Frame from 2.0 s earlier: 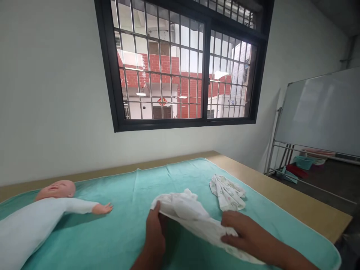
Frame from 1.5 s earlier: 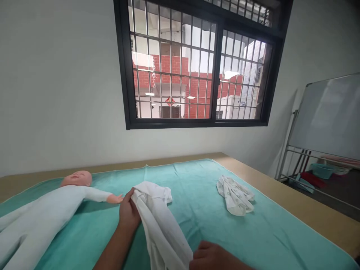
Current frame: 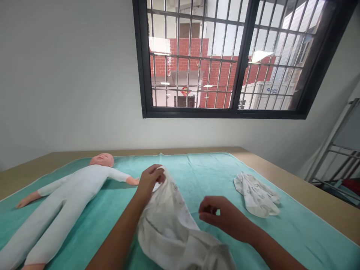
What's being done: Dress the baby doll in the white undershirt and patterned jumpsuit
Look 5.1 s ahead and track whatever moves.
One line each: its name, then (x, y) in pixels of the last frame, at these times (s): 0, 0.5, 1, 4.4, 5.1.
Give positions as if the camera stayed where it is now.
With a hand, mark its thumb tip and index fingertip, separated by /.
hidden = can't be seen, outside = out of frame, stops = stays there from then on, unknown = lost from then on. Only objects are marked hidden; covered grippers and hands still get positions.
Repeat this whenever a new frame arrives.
white patterned baby wrap shirt: (172, 229) (181, 202) (190, 229) (189, 204) (193, 201)
left hand: (164, 171)/(166, 171) (179, 182)/(183, 180) (163, 176)/(166, 174) (144, 168)/(140, 169) (185, 187)/(185, 183)
right hand: (200, 215)/(202, 220) (155, 235)/(150, 230) (182, 183)/(176, 183) (217, 163)/(218, 172) (211, 179)/(216, 184)

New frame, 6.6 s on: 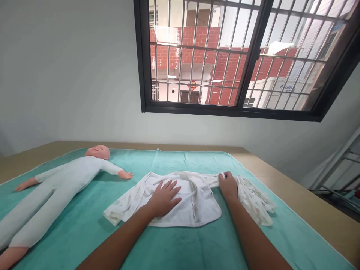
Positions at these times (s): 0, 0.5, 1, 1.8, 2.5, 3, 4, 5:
white patterned baby wrap shirt: (184, 200) (184, 200) (186, 200) (187, 200) (186, 201) (182, 205) (175, 207) (179, 194)
left hand: (180, 199)/(182, 188) (181, 199)/(182, 188) (180, 199)/(182, 187) (181, 199)/(182, 188) (181, 200)/(183, 188) (181, 200)/(182, 187) (180, 196)/(181, 183) (123, 184)/(121, 189)
right hand: (221, 175)/(222, 176) (220, 182)/(220, 184) (227, 182)/(226, 174) (208, 197)/(205, 184) (207, 198)/(205, 184) (174, 171)/(173, 172) (155, 168)/(157, 167) (156, 196)/(157, 183)

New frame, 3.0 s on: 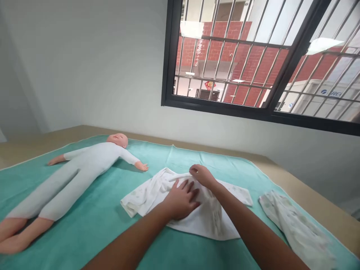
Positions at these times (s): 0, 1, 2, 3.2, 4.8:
white patterned baby wrap shirt: (200, 210) (192, 210) (198, 197) (193, 198) (193, 203)
left hand: (201, 205)/(201, 190) (201, 201)/(201, 186) (141, 176)/(138, 180) (141, 172)/(144, 166) (132, 173)/(136, 166)
right hand: (191, 171)/(190, 172) (171, 164)/(173, 164) (174, 195)/(174, 181) (174, 197)/(168, 187) (170, 197)/(164, 189)

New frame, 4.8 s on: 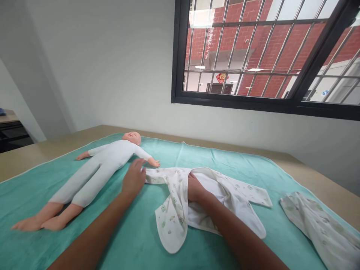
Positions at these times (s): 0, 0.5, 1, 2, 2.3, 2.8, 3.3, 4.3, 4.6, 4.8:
left hand: (145, 169)/(148, 162) (157, 180)/(159, 176) (144, 171)/(141, 169) (164, 183)/(167, 175) (168, 185)/(170, 177) (157, 211)/(157, 206) (170, 202)/(162, 203) (163, 214)/(164, 210) (156, 226)/(158, 227) (171, 203)/(157, 207)
right hand: (181, 193)/(175, 185) (181, 191)/(175, 182) (181, 188)/(176, 182) (186, 180)/(181, 177) (188, 177)/(185, 175) (187, 177)/(179, 173) (185, 178)/(180, 169) (186, 177)/(179, 170) (187, 175)/(184, 166) (192, 178)/(190, 167)

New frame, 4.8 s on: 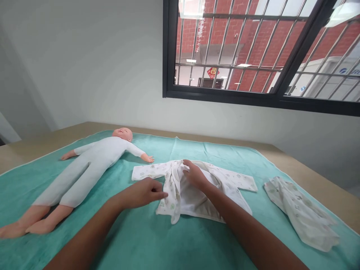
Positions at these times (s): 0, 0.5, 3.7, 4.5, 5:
white patterned baby wrap shirt: (194, 192) (201, 191) (173, 193) (173, 196) (173, 192)
baby doll with white cloth body: (102, 156) (102, 156) (203, 183) (200, 183) (206, 182)
left hand: (167, 194)/(153, 199) (185, 197)/(185, 189) (159, 171)/(158, 173) (158, 176)/(156, 184) (175, 173)/(174, 174)
right hand: (186, 170)/(184, 160) (226, 200)/(238, 208) (209, 155)/(209, 151) (167, 168)/(163, 163) (175, 158)/(168, 152)

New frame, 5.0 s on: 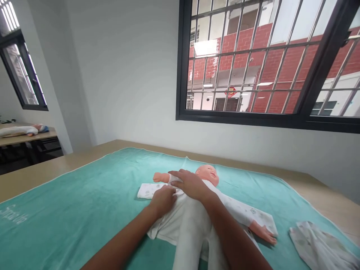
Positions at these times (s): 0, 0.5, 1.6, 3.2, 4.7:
white patterned baby wrap shirt: (173, 219) (172, 219) (176, 212) (174, 220) (180, 219)
baby doll with white cloth body: (200, 211) (205, 216) (203, 210) (190, 220) (192, 213)
left hand: (177, 197)/(176, 198) (162, 180)/(162, 182) (179, 194)/(180, 179) (145, 189)/(139, 195) (196, 178)/(198, 188)
right hand: (173, 181)/(169, 174) (177, 187)/(176, 188) (219, 189)/(219, 196) (199, 190)/(195, 198) (201, 185)/(198, 190)

